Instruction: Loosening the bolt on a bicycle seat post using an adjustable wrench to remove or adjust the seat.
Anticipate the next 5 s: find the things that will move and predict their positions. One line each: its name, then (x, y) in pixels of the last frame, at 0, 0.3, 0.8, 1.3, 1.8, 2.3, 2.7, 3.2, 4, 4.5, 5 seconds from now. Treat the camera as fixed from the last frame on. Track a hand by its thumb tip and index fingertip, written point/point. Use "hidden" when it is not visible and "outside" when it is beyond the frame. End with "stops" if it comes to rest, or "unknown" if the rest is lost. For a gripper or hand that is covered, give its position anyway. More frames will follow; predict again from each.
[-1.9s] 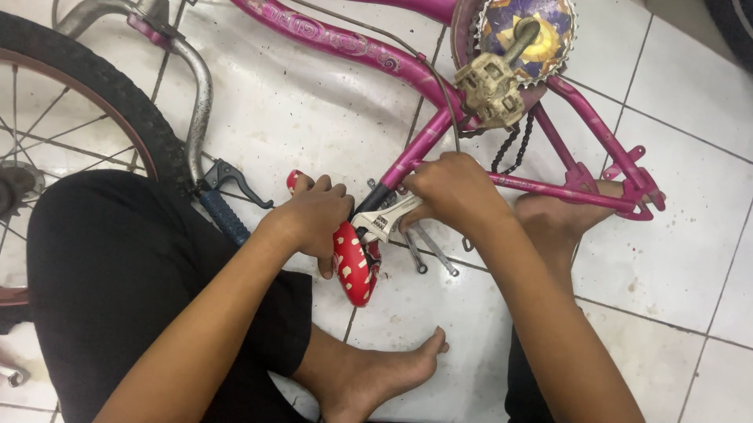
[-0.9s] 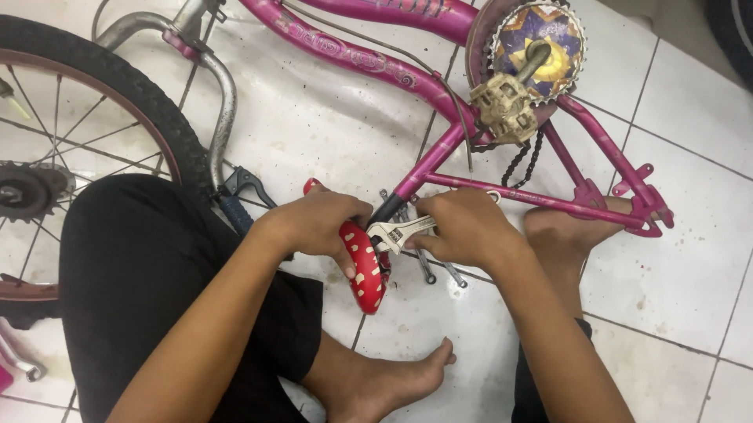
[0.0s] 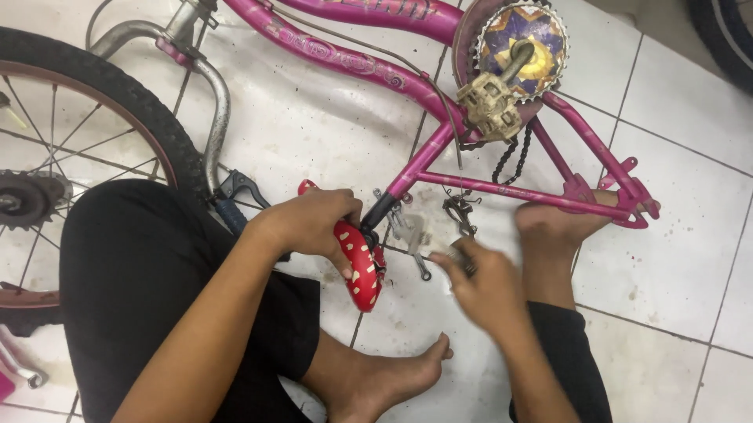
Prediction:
silver adjustable wrench: (447, 249) (423, 276) (417, 282) (420, 277) (424, 223) (429, 230) (459, 208) (446, 269) (433, 266) (429, 254) (430, 245)
right hand: (432, 260)/(447, 262) (407, 276)/(421, 274) (399, 282)/(417, 278) (399, 276)/(413, 272) (413, 241)/(419, 225) (417, 244)/(421, 229) (453, 225)/(451, 208) (427, 280)/(432, 256) (415, 271)/(416, 253) (408, 259)/(407, 243) (407, 252)/(405, 229)

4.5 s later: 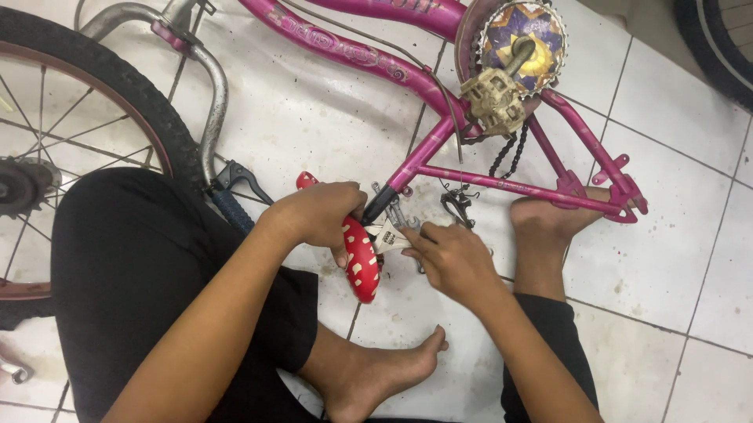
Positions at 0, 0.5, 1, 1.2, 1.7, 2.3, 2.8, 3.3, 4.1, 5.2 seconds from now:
silver adjustable wrench: (424, 246) (424, 236) (427, 220) (420, 196) (423, 206) (430, 233) (409, 284) (427, 258) (433, 235) (421, 276)
left hand: (337, 270)/(351, 227) (338, 272)/(351, 228) (340, 270)/(354, 226) (339, 272)/(354, 226) (339, 276)/(353, 230) (337, 275)/(352, 231) (333, 269)/(345, 230) (336, 271)/(352, 228) (339, 268)/(360, 203) (326, 265)/(359, 199)
right hand: (404, 251)/(402, 234) (401, 243)/(399, 221) (399, 233)/(402, 219) (401, 223)/(401, 198) (400, 229)/(413, 211) (410, 246)/(420, 232) (399, 281)/(414, 279) (417, 266)/(421, 253) (413, 246)/(428, 230) (406, 275)/(412, 270)

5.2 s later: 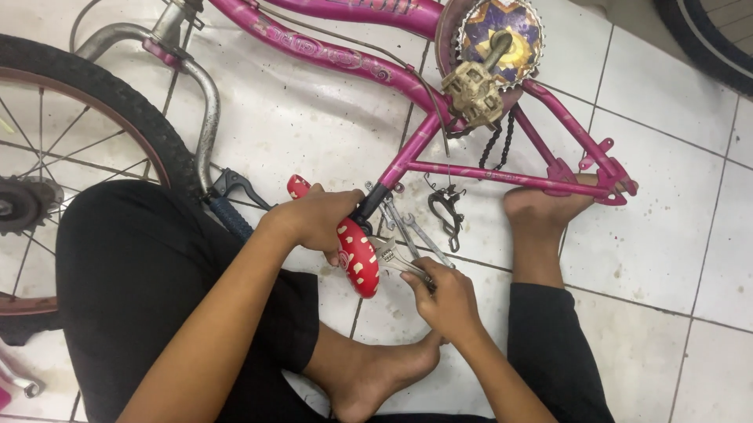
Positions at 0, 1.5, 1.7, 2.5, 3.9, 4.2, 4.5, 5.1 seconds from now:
red and white spotted bicycle seat: (352, 241) (354, 240) (356, 242) (355, 239) (343, 252) (344, 250) (344, 248) (340, 257)
silver adjustable wrench: (420, 275) (410, 192) (408, 184) (416, 197) (441, 217) (418, 244) (394, 227) (404, 235)
left hand: (326, 269)/(355, 204) (331, 272)/(358, 199) (333, 274)/(359, 200) (328, 267)/(350, 218) (307, 260)/(343, 227) (304, 262)/(338, 228) (306, 258)/(335, 224) (301, 254)/(332, 223)
right hand: (405, 275)/(412, 270) (410, 205)/(399, 200) (407, 199)/(395, 196) (403, 219)/(420, 208) (414, 240)/(444, 216) (398, 258)/(418, 254) (361, 256)/(375, 232) (389, 251)/(387, 242)

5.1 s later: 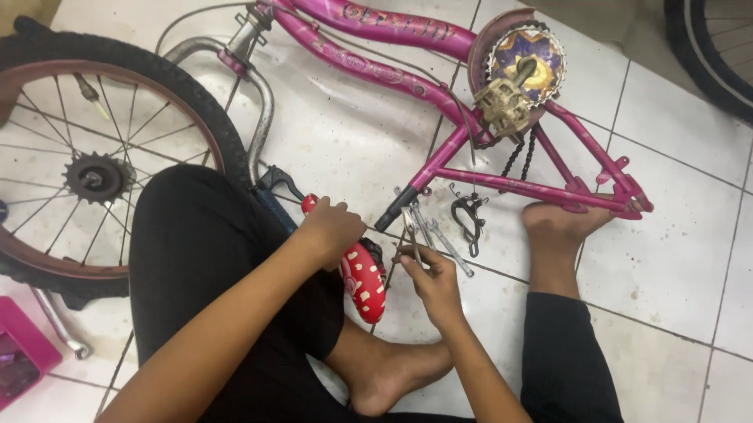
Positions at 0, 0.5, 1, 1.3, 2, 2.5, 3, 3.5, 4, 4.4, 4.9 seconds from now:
red and white spotted bicycle seat: (356, 266) (406, 241) (413, 233) (396, 222) (384, 206) (385, 207) (383, 207) (389, 210) (376, 204) (385, 215) (401, 228)
silver adjustable wrench: (415, 244) (463, 255) (463, 277) (457, 258) (416, 293) (409, 287) (414, 286) (409, 293) (420, 274) (413, 309) (451, 294)
left hand: (321, 260)/(351, 235) (381, 230)/(422, 208) (375, 200)/(412, 201) (374, 193)/(404, 200) (372, 194)/(380, 173) (371, 191)/(381, 178) (384, 200)/(384, 180) (387, 208)/(386, 176) (366, 193)/(372, 189) (379, 200)/(390, 194) (407, 233)/(407, 194)
right hand: (402, 258)/(400, 251) (436, 261)/(448, 248) (428, 258)/(441, 267) (466, 267)/(444, 252) (406, 305)/(413, 285) (399, 292)/(410, 275) (409, 294)/(418, 280) (401, 307)/(405, 287) (418, 328)/(427, 293) (431, 326)/(408, 341) (466, 265)/(439, 294)

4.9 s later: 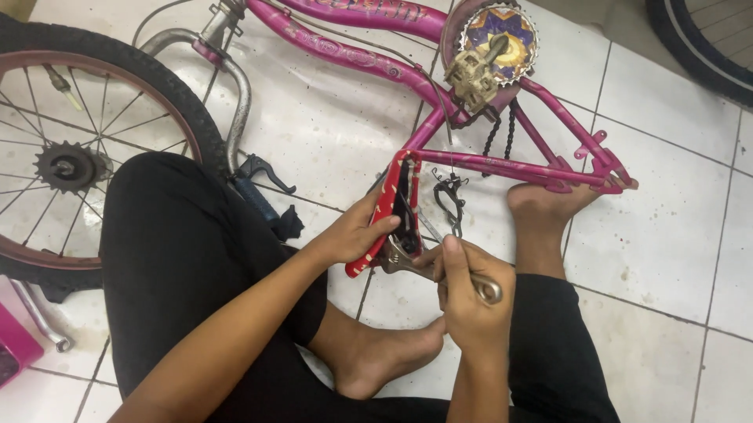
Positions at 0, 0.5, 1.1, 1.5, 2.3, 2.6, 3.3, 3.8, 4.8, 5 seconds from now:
red and white spotted bicycle seat: (392, 214) (393, 211) (381, 208) (365, 212) (373, 199) (371, 201) (375, 211) (362, 208) (373, 201) (374, 203)
silver adjustable wrench: (437, 270) (430, 285) (459, 307) (467, 315) (413, 284) (411, 278) (381, 286) (347, 295) (400, 270) (403, 270)
left hand: (397, 218)/(397, 182) (398, 214)/(402, 183) (372, 202)/(386, 175) (338, 194)/(389, 176) (354, 177)/(371, 163) (352, 176)/(371, 165) (350, 182)/(370, 196) (329, 179)/(373, 166) (342, 171)/(373, 180) (342, 169)/(372, 178)
right hand: (450, 240)/(426, 271) (445, 269)/(430, 306) (492, 303)/(469, 345) (525, 313)/(492, 363) (435, 293)/(424, 317) (444, 291)/(426, 310) (377, 325)/(383, 327) (317, 334)/(344, 324) (397, 263)/(389, 255) (403, 263)/(393, 255)

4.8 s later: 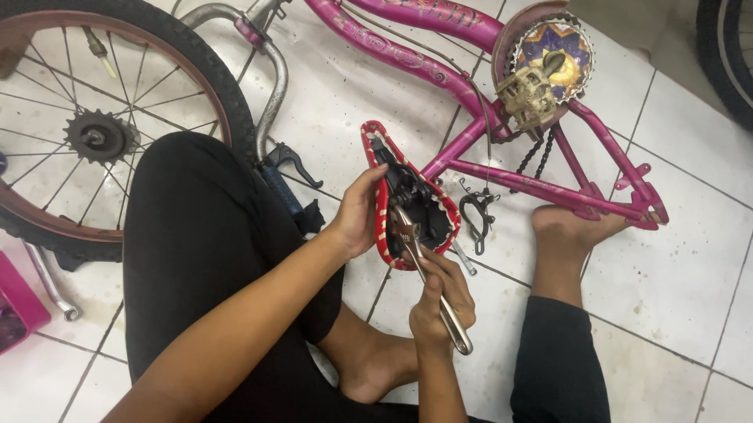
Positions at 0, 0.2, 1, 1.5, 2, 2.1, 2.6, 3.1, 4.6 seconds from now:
red and white spotted bicycle seat: (405, 201) (406, 204) (410, 204) (410, 204) (406, 200) (406, 200) (403, 199) (409, 228) (410, 217)
silver adjustable wrench: (429, 278) (432, 279) (446, 275) (447, 275) (428, 277) (428, 278) (452, 287) (472, 305) (431, 306)
left hand: (378, 167)/(406, 178) (379, 164)/(406, 176) (401, 172)/(403, 179) (398, 175)/(399, 176) (398, 171)/(398, 162) (398, 170)/(399, 165) (406, 193)/(402, 167) (422, 249)/(419, 186) (396, 189)/(407, 173)
right hand: (429, 273)/(418, 261) (435, 273)/(422, 261) (452, 264)/(434, 250) (459, 262)/(437, 253) (432, 268)/(416, 254) (432, 271)/(416, 255) (450, 275)/(430, 265) (474, 289)/(457, 260) (439, 294)/(426, 283)

